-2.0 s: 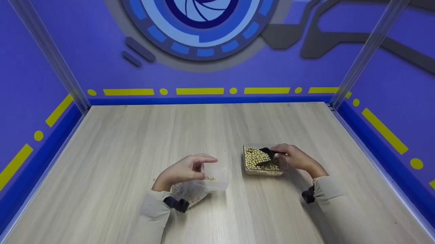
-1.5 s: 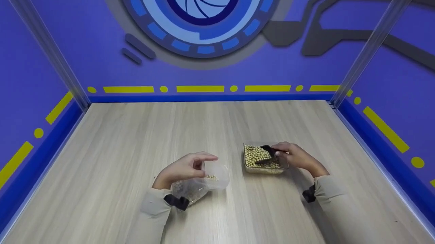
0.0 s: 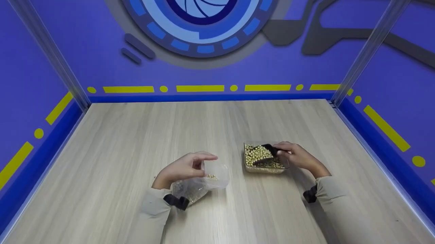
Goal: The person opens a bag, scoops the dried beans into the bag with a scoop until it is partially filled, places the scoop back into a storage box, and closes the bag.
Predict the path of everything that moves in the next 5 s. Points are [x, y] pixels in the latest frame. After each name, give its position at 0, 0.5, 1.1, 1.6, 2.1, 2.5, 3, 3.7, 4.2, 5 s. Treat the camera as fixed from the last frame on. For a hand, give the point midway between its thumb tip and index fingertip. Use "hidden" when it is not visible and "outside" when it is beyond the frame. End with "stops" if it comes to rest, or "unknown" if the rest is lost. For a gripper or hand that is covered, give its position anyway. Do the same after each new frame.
black plastic scoop: [264, 153] [264, 153] [264, 151] [264, 148] [262, 144] [252, 147] [240, 154] [232, 159] stops
right hand: [276, 151] [277, 152] [278, 151] [279, 148] [275, 144] [265, 147] [254, 152] [246, 157] stops

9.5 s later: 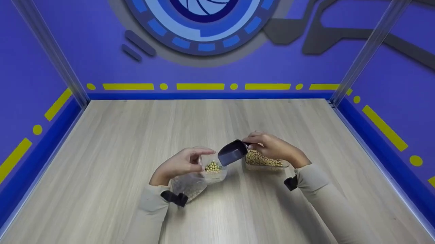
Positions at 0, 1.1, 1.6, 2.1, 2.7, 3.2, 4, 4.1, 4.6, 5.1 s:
black plastic scoop: [233, 152] [248, 147] [264, 144] [275, 145] [278, 146] [282, 147] [281, 146] [280, 147] [279, 149] [276, 150]
left hand: [212, 163] [201, 158] [203, 158] [208, 160] stops
right hand: [248, 148] [263, 144] [277, 142] [287, 142] [289, 142] [293, 144] [291, 144] [291, 144] [289, 145] [284, 146]

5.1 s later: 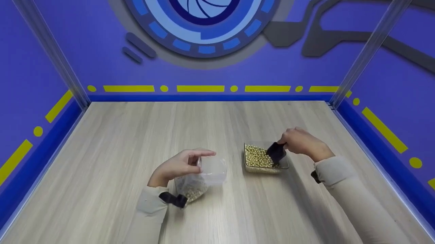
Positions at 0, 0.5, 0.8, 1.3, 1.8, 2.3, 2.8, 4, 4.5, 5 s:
black plastic scoop: [276, 152] [275, 152] [274, 153] [271, 153] [267, 156] [266, 156] stops
right hand: [284, 148] [284, 149] [283, 149] [281, 151] [277, 155] [274, 156] [273, 156] [272, 156] stops

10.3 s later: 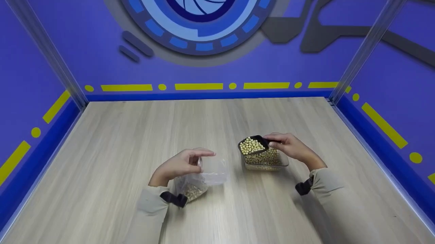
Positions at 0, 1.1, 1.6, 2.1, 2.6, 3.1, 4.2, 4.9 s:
black plastic scoop: [254, 145] [235, 154] [232, 155] stops
right hand: [267, 144] [250, 150] [246, 152] stops

